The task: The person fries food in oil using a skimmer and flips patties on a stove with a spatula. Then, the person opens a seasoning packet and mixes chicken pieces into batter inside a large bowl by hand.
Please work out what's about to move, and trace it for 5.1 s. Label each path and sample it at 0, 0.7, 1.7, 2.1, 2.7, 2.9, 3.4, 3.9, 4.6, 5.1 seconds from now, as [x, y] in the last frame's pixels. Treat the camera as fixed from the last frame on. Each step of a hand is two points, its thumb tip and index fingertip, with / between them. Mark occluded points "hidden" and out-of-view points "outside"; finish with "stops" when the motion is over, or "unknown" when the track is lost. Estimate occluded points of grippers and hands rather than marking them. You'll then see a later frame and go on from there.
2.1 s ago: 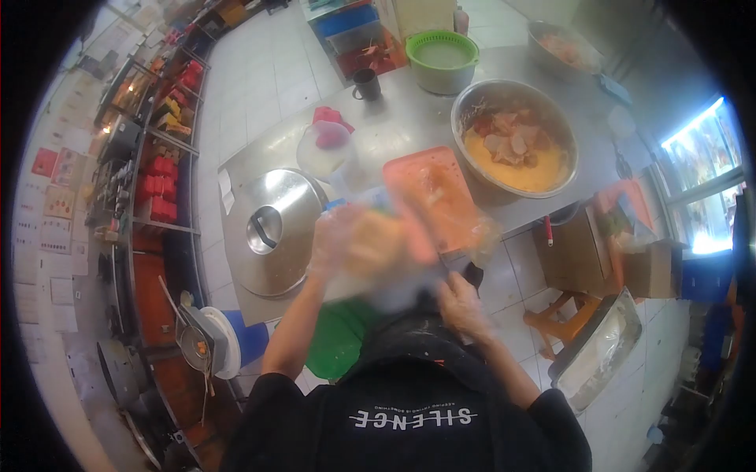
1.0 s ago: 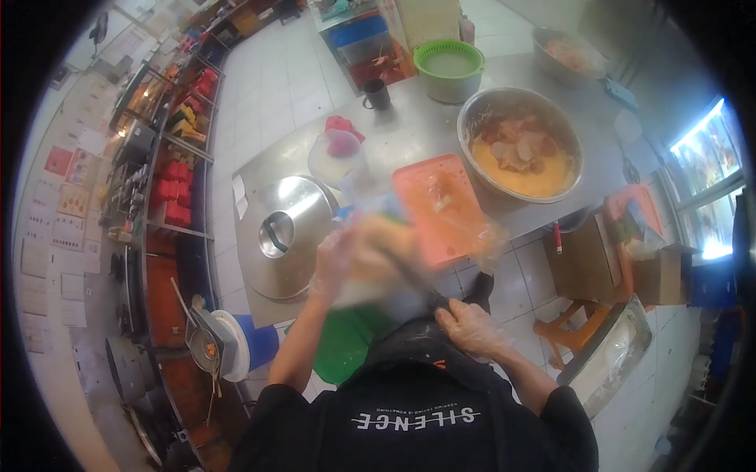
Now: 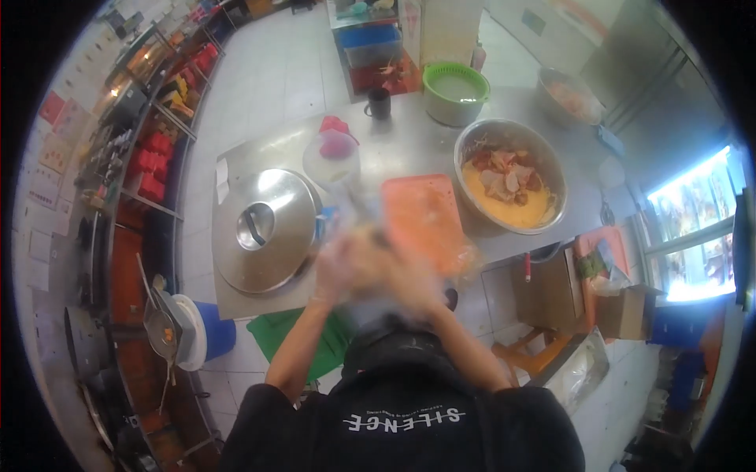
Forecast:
black-handled kitchen knife: [378, 240] hidden [413, 188] stops
large steel mixing bowl: [510, 176] [510, 176] [516, 164] [517, 162] [505, 172] stops
left hand: [355, 245]/[353, 240] [359, 251]/[355, 252] [420, 206]/[401, 190] [550, 195]/[543, 194] [505, 171]/[504, 183] [493, 161]/[500, 166] [514, 166]/[509, 161] [500, 170]/[501, 178] [493, 141]/[483, 149] [489, 157]/[489, 165]
right hand: [387, 264]/[389, 256] [442, 246]/[441, 236] [542, 156]/[536, 161] [525, 166]/[522, 165] [529, 175]/[524, 176] [540, 146]/[533, 153] [511, 143]/[509, 150] [524, 175]/[525, 182] [516, 126]/[515, 128] [528, 135]/[521, 141]

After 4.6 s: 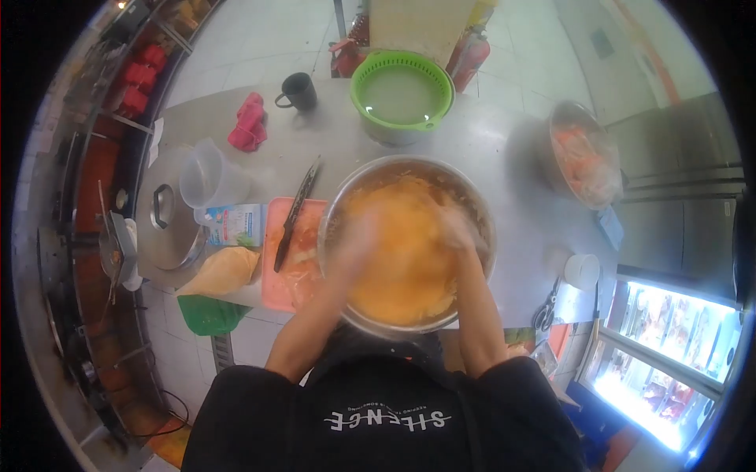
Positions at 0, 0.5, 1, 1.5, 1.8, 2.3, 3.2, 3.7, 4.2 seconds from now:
heap of chicken pieces: [405, 245] [408, 240] [406, 246] [395, 238] [399, 234] [405, 240] [403, 226] [402, 244] [401, 240]
left hand: [379, 211]/[372, 210] [372, 226]/[377, 230] [399, 233]/[408, 231] [374, 214]/[384, 213] [368, 227]/[377, 231] [401, 250]/[406, 237] [383, 209]/[384, 206] [393, 235]/[400, 232] [389, 184]/[389, 177]
right hand: [431, 197]/[443, 191] [440, 220]/[434, 218] [412, 232]/[408, 226] [376, 218]/[377, 205] [414, 237]/[412, 224] [393, 259]/[387, 253] [428, 223]/[423, 214] [411, 253]/[410, 234] [403, 193]/[413, 194]

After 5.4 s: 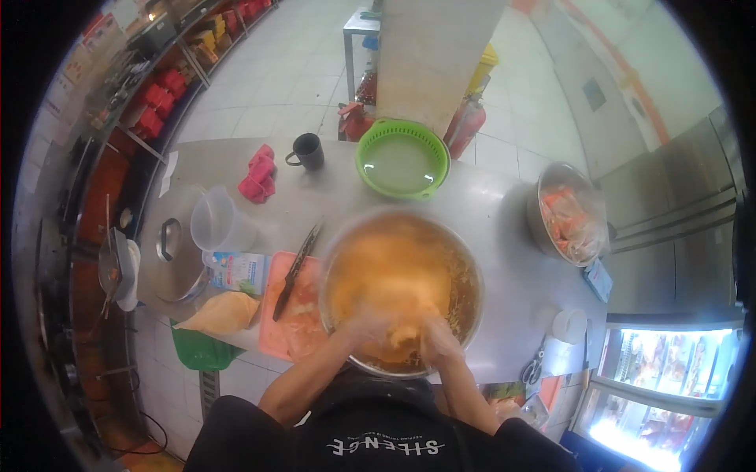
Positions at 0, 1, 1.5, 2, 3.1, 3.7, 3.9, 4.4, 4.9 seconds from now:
heap of chicken pieces: [399, 312] [396, 307] [395, 299] [399, 301] [407, 292] [405, 307] [406, 300] [402, 304] [399, 302]
left hand: [403, 305]/[401, 292] [380, 299]/[387, 294] [388, 302]/[398, 296] [382, 317]/[389, 306] [374, 278]/[378, 275] [385, 290]/[382, 289] [386, 274]/[366, 282] [374, 268]/[365, 277] [381, 298]/[395, 301]
right hand: [415, 329]/[415, 307] [414, 297]/[425, 294] [416, 310]/[414, 301] [399, 317]/[387, 315] [432, 281]/[436, 271] [419, 310]/[420, 299] [434, 267]/[448, 267] [391, 279]/[386, 275] [402, 309]/[400, 289]

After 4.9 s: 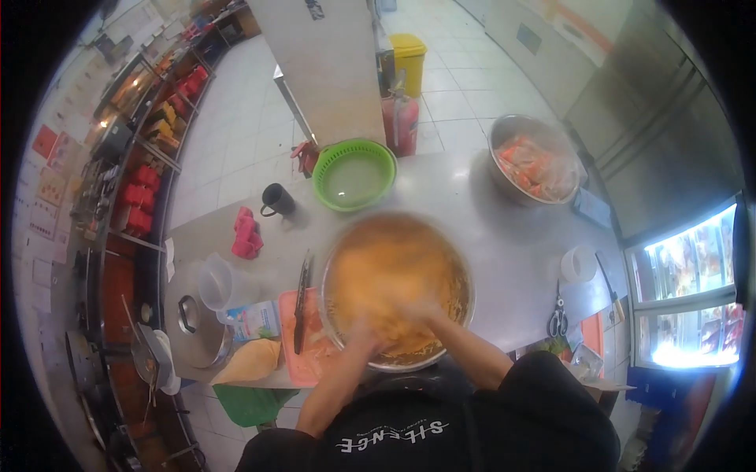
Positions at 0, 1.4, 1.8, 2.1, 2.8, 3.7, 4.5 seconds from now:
heap of chicken pieces: [392, 300] [398, 297] [405, 303] [398, 302] [395, 302] [392, 302] [392, 320]
left hand: [373, 301]/[389, 299] [380, 304]/[388, 303] [381, 284]/[389, 287] [391, 262]/[406, 266] [383, 300]/[390, 296] [362, 294]/[366, 286] [375, 326]/[363, 323]
right hand: [397, 305]/[390, 288] [390, 315]/[392, 313] [426, 302]/[429, 299] [391, 273]/[393, 268] [398, 298]/[395, 296] [394, 295]/[401, 283] [414, 310]/[410, 291]

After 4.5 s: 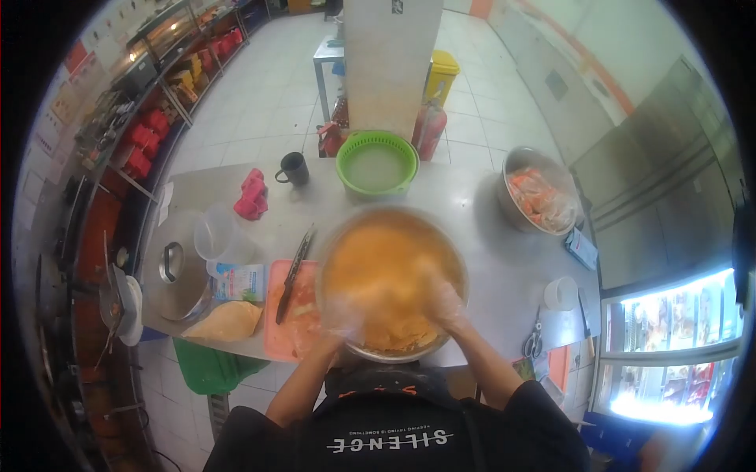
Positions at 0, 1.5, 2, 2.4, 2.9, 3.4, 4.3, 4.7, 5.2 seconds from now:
left hand: [371, 305]/[358, 301] [365, 276]/[362, 269] [366, 270]/[356, 257] [364, 296]/[355, 280] [356, 317]/[355, 310] [363, 299]/[356, 288] [368, 271]/[361, 274] [378, 299]/[373, 299] [371, 333]/[367, 330]
right hand: [417, 292]/[418, 274] [388, 259]/[391, 263] [381, 272]/[370, 248] [402, 254]/[397, 250] [362, 159]/[367, 160] [399, 297]/[397, 290] [383, 185]/[378, 178] [356, 167]/[359, 165] [422, 300]/[423, 292]

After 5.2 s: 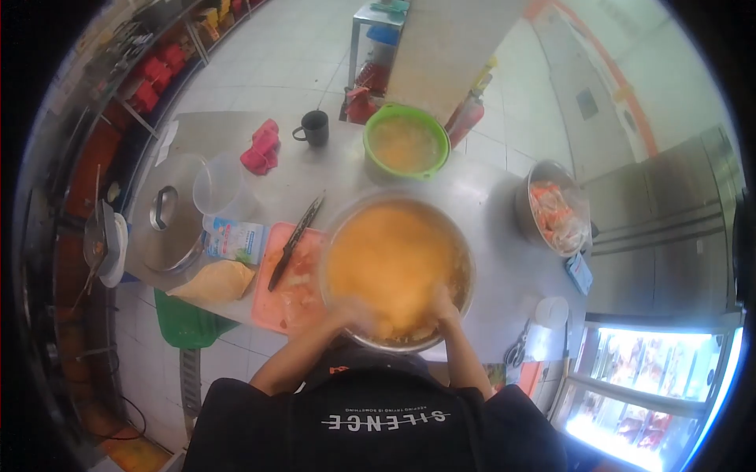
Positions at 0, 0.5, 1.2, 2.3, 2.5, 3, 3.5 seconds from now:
left hand: [372, 321]/[367, 316] [375, 299]/[369, 298] [390, 280]/[384, 272] [380, 272]/[375, 267] [394, 248]/[389, 238] [409, 259]/[400, 253] [402, 306]/[402, 300]
right hand: [425, 293]/[427, 285] [417, 301]/[423, 294] [410, 286]/[410, 281] [437, 143]/[440, 147] [429, 165]/[433, 168] [426, 160]/[429, 159] [428, 153]/[428, 155]

